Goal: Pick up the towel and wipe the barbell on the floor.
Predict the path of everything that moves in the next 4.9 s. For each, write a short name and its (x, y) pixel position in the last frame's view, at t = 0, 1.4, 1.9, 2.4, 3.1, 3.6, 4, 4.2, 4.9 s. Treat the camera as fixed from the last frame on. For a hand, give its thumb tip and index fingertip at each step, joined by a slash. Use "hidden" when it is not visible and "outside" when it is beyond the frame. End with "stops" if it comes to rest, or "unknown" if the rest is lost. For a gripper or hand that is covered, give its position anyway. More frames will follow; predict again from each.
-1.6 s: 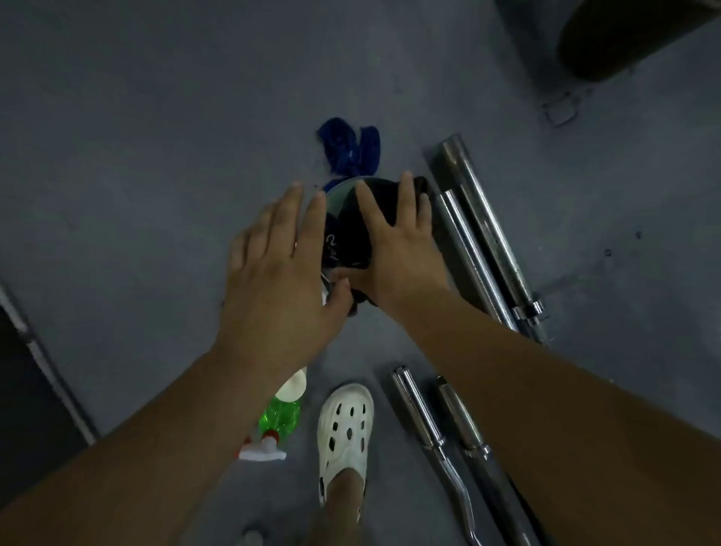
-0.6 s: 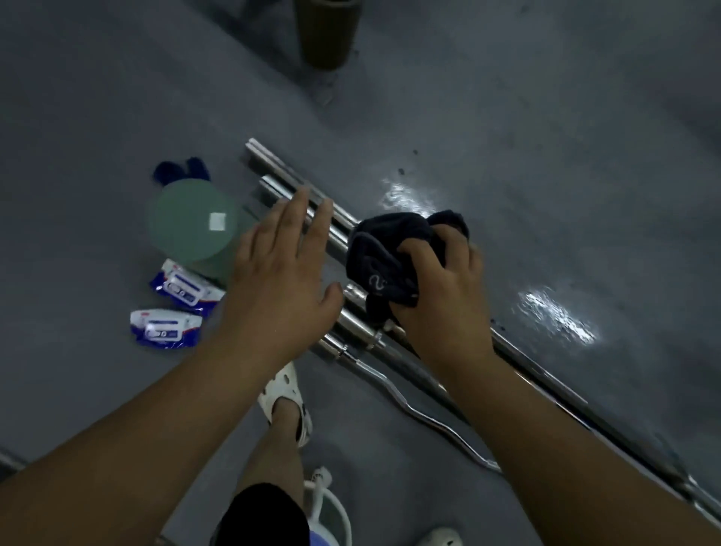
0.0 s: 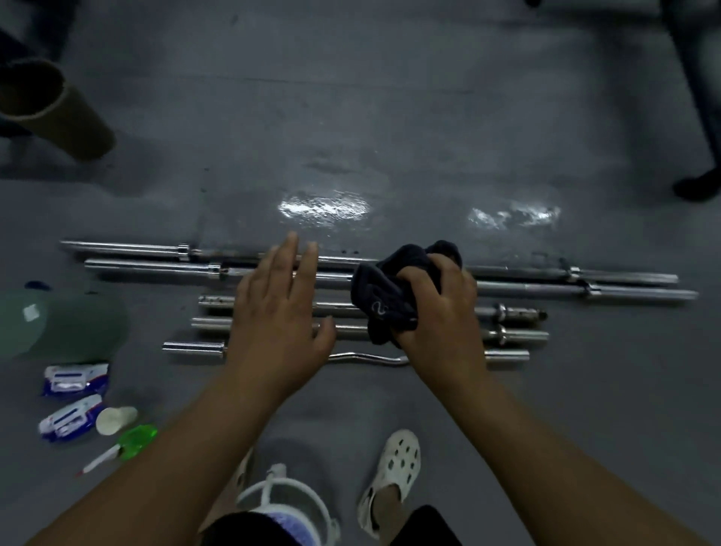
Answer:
dark navy towel: (397, 290) (586, 426) (552, 413) (468, 402) (454, 362) (433, 360) (440, 370) (429, 361) (424, 380)
left hand: (329, 321)/(309, 247) (572, 440)/(557, 375) (523, 422)/(519, 367) (448, 395)/(456, 362) (410, 363)/(435, 349) (404, 365)/(421, 352) stops
right hand: (393, 324)/(402, 275) (576, 448)/(596, 412) (574, 431)/(565, 418) (478, 406)/(484, 391) (451, 365)/(467, 348) (425, 377)/(430, 355) (447, 368)/(450, 347) (425, 379)/(425, 354) (435, 369)/(438, 362)

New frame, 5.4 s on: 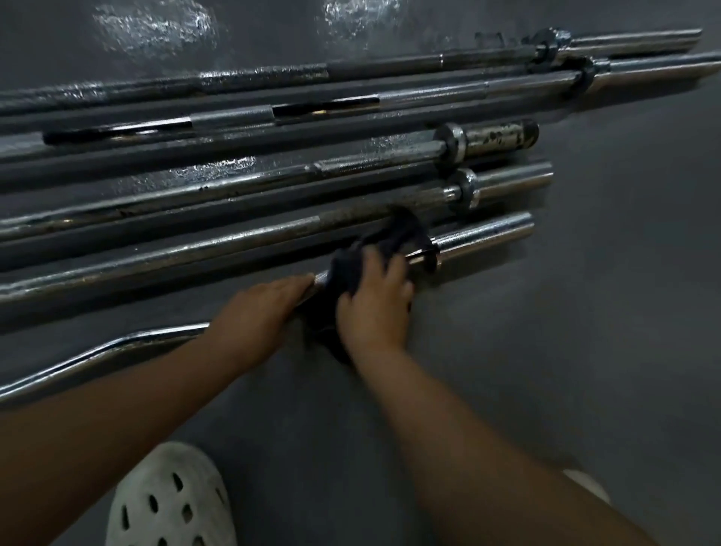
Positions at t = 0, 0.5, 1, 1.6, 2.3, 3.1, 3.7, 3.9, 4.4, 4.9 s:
dark navy towel: (355, 279) (353, 304) (346, 302) (332, 326) (327, 324) (341, 324) (344, 320) (379, 292) (359, 317) (352, 311)
left hand: (279, 332)/(307, 288) (276, 324)/(306, 284) (279, 327)/(308, 290) (290, 319)/(310, 278) (289, 319)/(308, 278) (290, 317)/(310, 277) (273, 323)/(294, 283) (278, 322)/(294, 286) (276, 331)/(295, 285) (275, 327)/(293, 289)
right hand: (347, 293)/(365, 249) (386, 285)/(380, 254) (338, 329)/(339, 304) (354, 265)/(363, 273) (347, 310)/(328, 262) (379, 298)/(368, 245) (337, 341)/(362, 269) (364, 313)/(399, 261) (362, 309)/(377, 243) (328, 330)/(359, 261)

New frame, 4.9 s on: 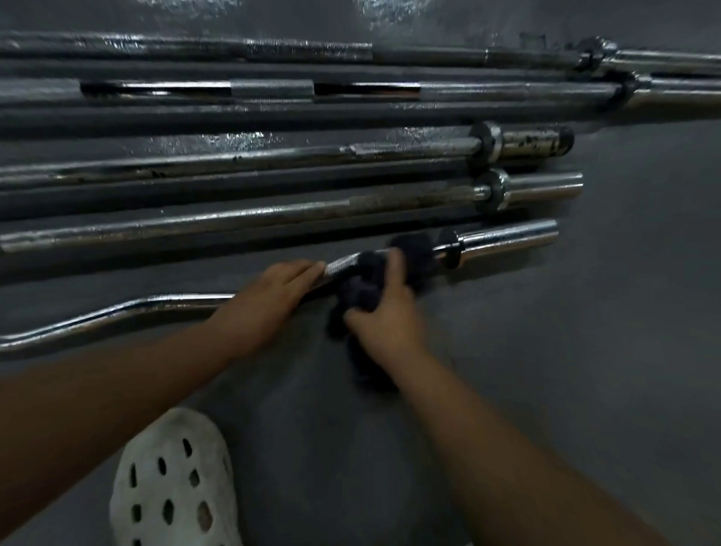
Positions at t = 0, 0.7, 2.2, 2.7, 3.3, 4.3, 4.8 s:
dark navy towel: (372, 298) (353, 292) (333, 328) (358, 321) (389, 306) (362, 320) (338, 320)
right hand: (346, 314)/(384, 249) (353, 285)/(366, 261) (353, 305)/(348, 269) (393, 294)/(401, 244) (465, 267)/(472, 241) (424, 297)/(418, 261) (340, 314)/(352, 258)

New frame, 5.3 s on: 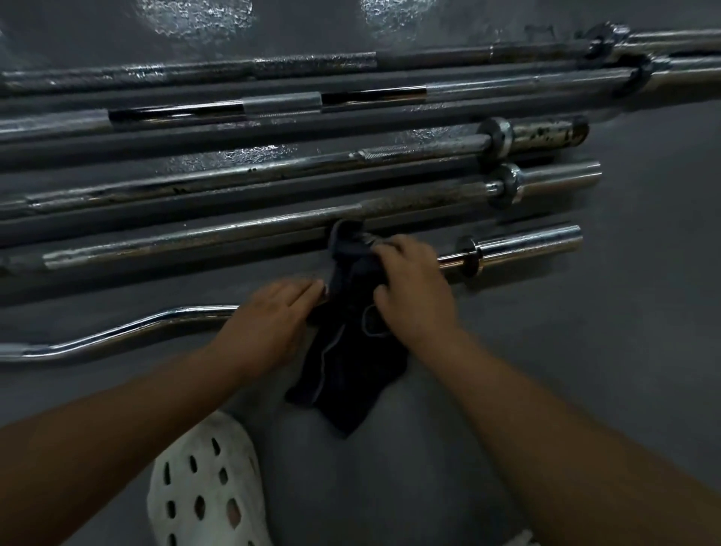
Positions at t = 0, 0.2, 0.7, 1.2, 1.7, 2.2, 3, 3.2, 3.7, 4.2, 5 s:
dark navy towel: (351, 332) (339, 333) (344, 386) (388, 397) (358, 281) (393, 262) (349, 273) (391, 272) (315, 309) (364, 433) (190, 332)
left hand: (299, 326)/(313, 291) (296, 350)/(303, 307) (238, 362)/(276, 300) (174, 407)/(244, 298) (270, 318)/(299, 273) (315, 325)/(337, 266) (308, 316)/(330, 291) (298, 309)/(327, 291) (277, 318)/(293, 292) (112, 406)/(133, 335) (148, 369)/(170, 313)
right hand: (388, 291)/(379, 252) (357, 336)/(347, 291) (372, 367)/(376, 292) (472, 380)/(474, 349) (368, 281)/(419, 241) (411, 255)/(435, 235) (335, 304)/(341, 275) (404, 266)/(421, 243) (326, 327)/(308, 305) (397, 428)/(374, 387) (173, 391)/(167, 348)

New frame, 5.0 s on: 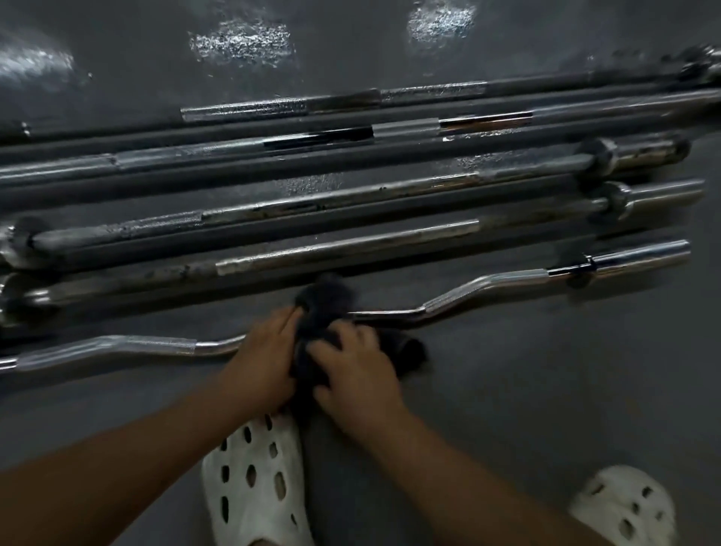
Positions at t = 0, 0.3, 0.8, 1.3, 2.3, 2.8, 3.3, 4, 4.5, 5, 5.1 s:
dark navy towel: (332, 335) (397, 311) (348, 332) (399, 297) (398, 295) (323, 362) (417, 312) (399, 331) (380, 320) (355, 327) (373, 325)
left hand: (295, 368)/(306, 318) (288, 367)/(300, 315) (295, 367)/(306, 305) (304, 371)/(313, 306) (301, 372)/(310, 297) (302, 365)/(310, 321) (306, 372)/(307, 295) (305, 376)/(309, 297) (302, 374)/(308, 298) (298, 370)/(301, 294) (303, 370)/(305, 292)
right hand: (320, 389)/(314, 349) (367, 344)/(376, 305) (366, 358)/(351, 327) (416, 318)/(436, 290) (358, 341)/(374, 315) (353, 381)/(343, 349) (443, 307)/(465, 294) (362, 374)/(383, 310) (378, 351)/(361, 315) (377, 308)/(379, 281) (386, 317)/(394, 292)

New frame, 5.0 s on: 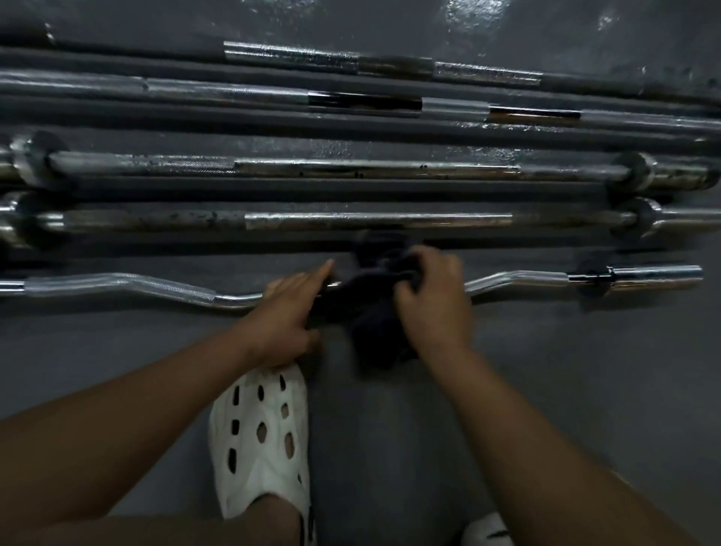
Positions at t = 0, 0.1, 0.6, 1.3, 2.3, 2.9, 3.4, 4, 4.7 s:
dark navy towel: (377, 302) (395, 302) (446, 304) (419, 317) (421, 298) (444, 300) (416, 309) (376, 316) (415, 305)
left hand: (316, 336)/(327, 260) (321, 336)/(331, 259) (321, 338)/(333, 259) (318, 337)/(330, 262) (320, 338)/(335, 264) (322, 341)/(335, 265) (322, 343)/(334, 266) (327, 346)/(337, 269) (318, 351)/(334, 277)
right hand: (404, 286)/(409, 259) (410, 296)/(421, 273) (468, 308)/(481, 266) (455, 315)/(448, 276) (402, 320)/(406, 279) (423, 333)/(415, 284) (440, 328)/(431, 289) (373, 328)/(370, 292) (404, 322)/(417, 292)

